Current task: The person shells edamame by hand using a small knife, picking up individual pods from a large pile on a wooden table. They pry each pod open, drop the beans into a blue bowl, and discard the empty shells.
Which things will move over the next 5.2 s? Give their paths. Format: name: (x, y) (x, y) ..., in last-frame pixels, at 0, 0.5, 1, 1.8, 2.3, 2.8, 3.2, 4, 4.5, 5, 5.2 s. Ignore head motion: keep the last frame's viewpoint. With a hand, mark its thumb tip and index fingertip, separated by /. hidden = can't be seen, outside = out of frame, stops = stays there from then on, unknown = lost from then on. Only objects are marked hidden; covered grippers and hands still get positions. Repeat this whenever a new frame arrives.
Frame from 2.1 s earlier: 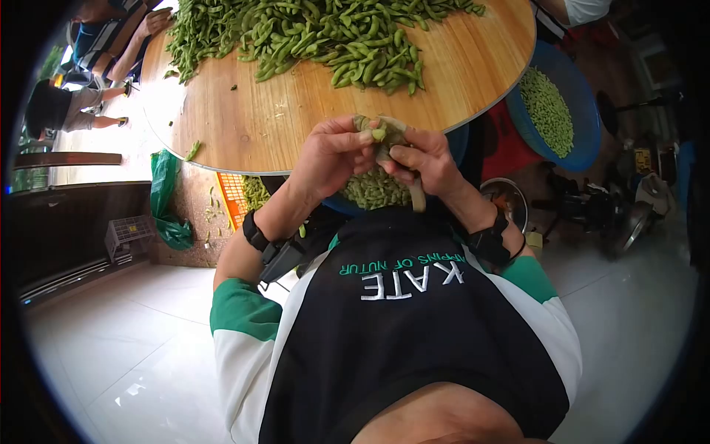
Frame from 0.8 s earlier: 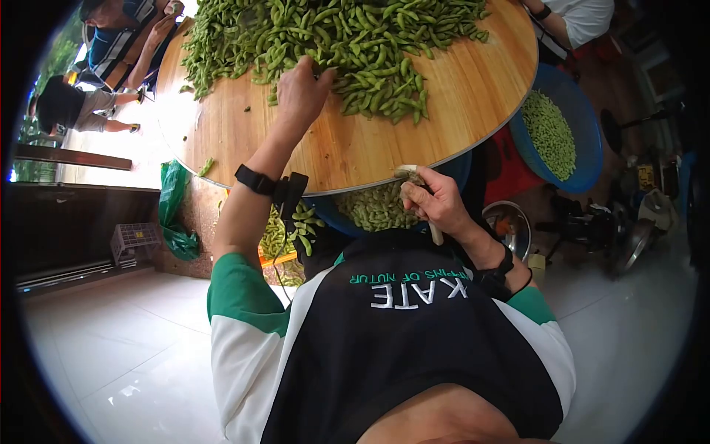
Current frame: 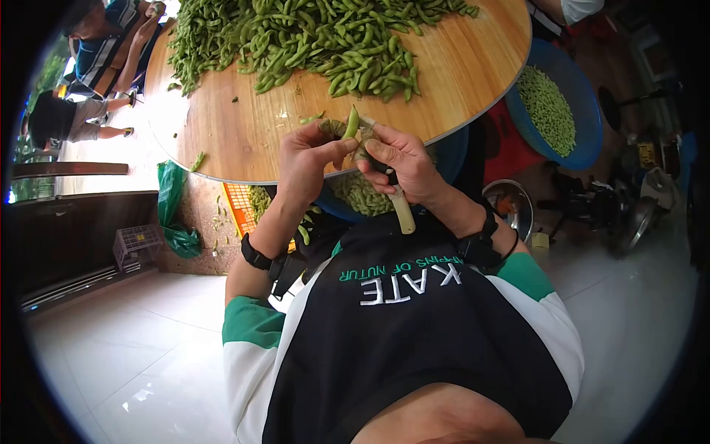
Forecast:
small knife with cream and black handle: (396, 191) (401, 196) (411, 194) (424, 189) hidden hidden hidden (411, 197) stops
green edamame pod: (352, 124) (359, 134) (373, 133) (390, 132) (388, 169) (362, 173) hidden hidden hidden hidden hidden
green edamame pod: (312, 118) (312, 118) (312, 118) (312, 118) (312, 118) (312, 118) (313, 115) (370, 142) (371, 138) stops
left hand: (352, 144)/(349, 134) (356, 149)/(353, 138) (366, 146)/(362, 131) (376, 150)/(369, 153) (382, 176)/(380, 176) (354, 187)/(349, 181) (322, 119)/(313, 114) (362, 152)/(365, 155) (363, 146)/(368, 145) (366, 143)/(371, 134) (364, 143)/(370, 134)
right hand: (373, 142)/(350, 132) (376, 150)/(355, 141) (392, 140)/(371, 133) (391, 145)/(394, 121) (407, 161)/(404, 150) (391, 167)/(388, 156) (390, 169)/(381, 154) (387, 158)/(367, 135) stops

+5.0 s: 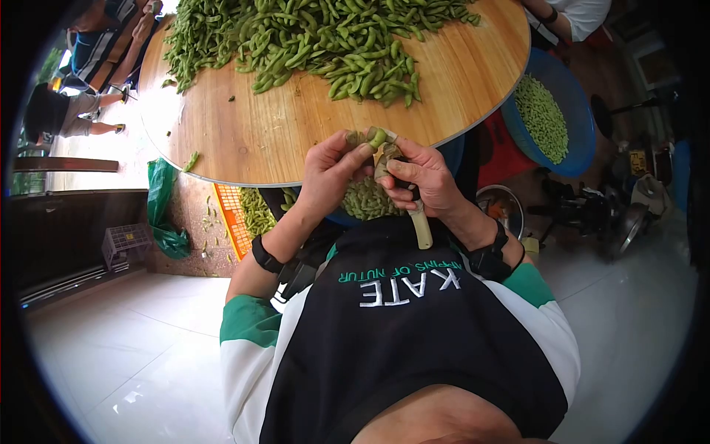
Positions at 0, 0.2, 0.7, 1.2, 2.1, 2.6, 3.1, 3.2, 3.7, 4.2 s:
small knife with cream and black handle: (416, 203) (415, 203) (418, 202) (417, 208) hidden hidden (419, 204) (413, 213) (405, 193) (409, 206)
green edamame pod: (376, 140) (376, 141) (382, 142) (381, 140) (383, 163) (322, 211) hidden hidden hidden hidden
green edamame pod: hidden hidden hidden hidden hidden hidden hidden hidden (360, 124) (368, 140)
left hand: (368, 148)/(373, 139) (366, 148)/(372, 139) (365, 151)/(375, 153) (363, 154)/(371, 138) (372, 175)/(364, 172) (310, 220)/(311, 212) (333, 87)/(326, 80) (328, 91)/(320, 83) (351, 134)/(355, 139) (356, 146)/(359, 147)
right hand: (395, 164)/(371, 138) (394, 165)/(370, 139) (399, 161)/(376, 147) (395, 155)/(375, 143) (384, 174)/(385, 157) (395, 195)/(394, 184) (401, 162)/(387, 163) (397, 170)/(383, 169) (385, 140)/(362, 128) (387, 156)/(363, 140)

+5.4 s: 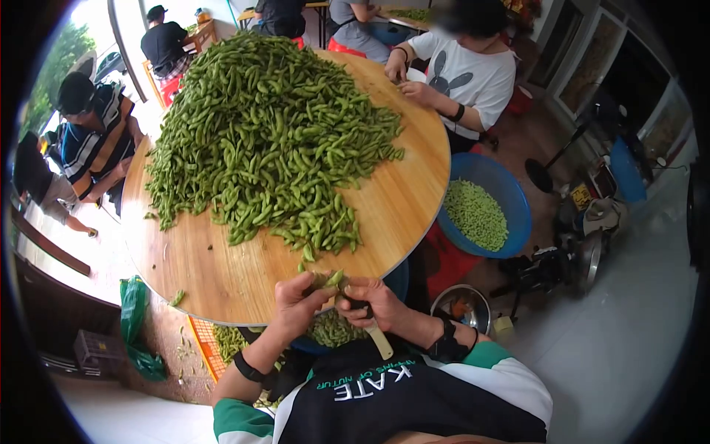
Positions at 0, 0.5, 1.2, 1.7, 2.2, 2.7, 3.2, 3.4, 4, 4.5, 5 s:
green edamame pod: (334, 280) (342, 284) (354, 305) (328, 320) hidden hidden hidden hidden hidden hidden hidden
green edamame pod: (302, 266) (302, 266) (302, 266) (302, 266) (302, 266) (301, 264) (320, 286) (318, 286) (322, 293) hidden hidden
left hand: (332, 289)/(329, 287) (336, 299)/(334, 298) (340, 318)/(339, 315) (329, 333)/(322, 326) (310, 330)/(306, 325) (301, 273)/(296, 269) (318, 290)/(317, 295) (315, 292)/(310, 293) (312, 287)/(315, 290) (288, 325)/(291, 320) (276, 237)/(278, 224)
right hand: (350, 287)/(333, 280) (345, 291)/(345, 268) (362, 299)/(359, 289) (335, 317)/(333, 307) (342, 311)/(340, 301) (348, 299)/(343, 287) (334, 298)/(318, 281) (332, 300)/(314, 282) (334, 298)/(319, 283) (343, 307)/(340, 296) (351, 291)/(338, 281)

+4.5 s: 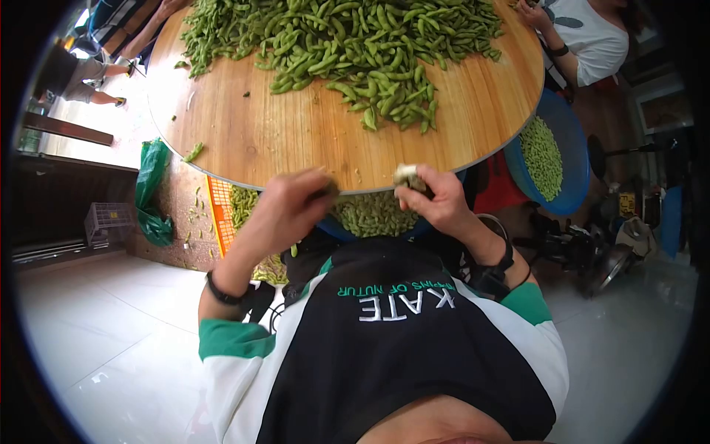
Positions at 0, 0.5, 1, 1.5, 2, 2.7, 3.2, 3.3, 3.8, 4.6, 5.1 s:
small knife with cream and black handle: hidden (433, 212) (418, 205) (414, 217) (418, 214) (414, 218) (419, 213) (423, 213) (434, 217) hidden hidden
green edamame pod: hidden hidden (388, 127) (383, 148) (391, 147) (397, 150) (394, 166) (395, 172) (414, 187) (399, 189) (396, 183)
left hand: (326, 201)/(330, 196) (334, 92)/(340, 77) (372, 137)/(375, 143) (368, 154)/(373, 152) (373, 149)/(379, 148) (380, 164)/(375, 167) (380, 179)/(369, 171) (382, 186)/(369, 174) (398, 191)/(393, 192) (390, 193)/(388, 196) (389, 187)/(385, 186)
right hand: (399, 195)/(398, 181) (415, 180)/(400, 162) (404, 156)/(383, 133) (397, 173)/(375, 150) (405, 166)/(382, 141) (398, 169)/(389, 160) (395, 175)/(391, 166) (399, 181)/(394, 170) (415, 197)/(406, 182) (400, 203)/(404, 182) (402, 195)/(407, 171)

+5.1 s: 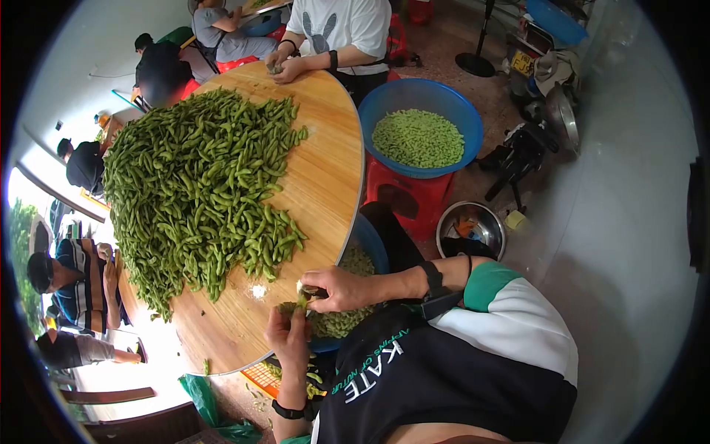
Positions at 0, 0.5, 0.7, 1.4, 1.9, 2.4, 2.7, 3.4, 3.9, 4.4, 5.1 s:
small knife with cream and black handle: hidden (344, 306) (340, 317) (330, 318) (333, 318) (335, 320) (334, 321) (330, 319) (332, 312) (333, 308) hidden
green edamame pod: (302, 302) (299, 306) (294, 305) (285, 300) (289, 305) (288, 305) (286, 306) (284, 308) (290, 316) (302, 323) hidden
left hand: (300, 308)/(298, 309) (298, 315)/(293, 302) (285, 310)/(281, 300) (285, 306)/(287, 300) (284, 311)/(286, 304) (292, 313)/(284, 311) (292, 312)/(285, 314) (286, 313)/(273, 311) (285, 312)/(277, 306) (293, 316)/(293, 302) (305, 359)/(298, 352)
right hand: (312, 305)/(301, 290) (307, 295)/(307, 295) (302, 307)/(301, 307) (294, 304)/(280, 300) (298, 306)/(280, 303) (295, 302)/(286, 303) (298, 307)/(287, 308) (298, 310)/(277, 302) (300, 313)/(284, 308) (305, 315)/(295, 308) (324, 325)/(316, 323)

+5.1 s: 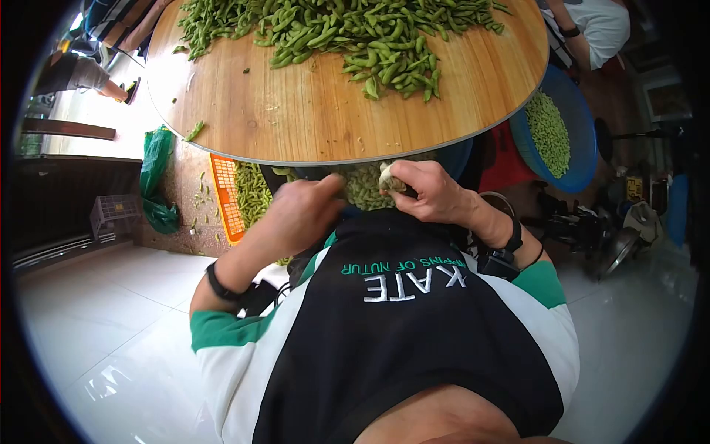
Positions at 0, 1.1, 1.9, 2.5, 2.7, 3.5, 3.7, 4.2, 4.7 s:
small knife with cream and black handle: hidden (420, 180) (423, 190) hidden hidden (434, 192) (427, 187) (423, 189) (423, 192)
green edamame pod: hidden (380, 114) (389, 124) (397, 143) (395, 148) hidden hidden hidden hidden
green edamame pod: hidden (372, 100) (372, 100) (372, 100) (372, 100) (368, 88) (359, 94) (393, 122) (397, 136)
left hand: (336, 206)/(334, 192) (366, 124)/(370, 121) (377, 130)/(377, 126) (380, 141)/(382, 141) (377, 143)/(380, 148) (365, 103)/(369, 92) (364, 104)/(361, 100) (385, 129)/(385, 128) (380, 135)/(386, 129)
right hand: (394, 190)/(391, 181) (405, 126)/(385, 108) (404, 140)/(386, 118) (406, 155)/(401, 125) (398, 162)/(396, 140) (413, 151)/(401, 142) (411, 135)/(393, 121) (405, 142)/(387, 125) (406, 151)/(386, 130)

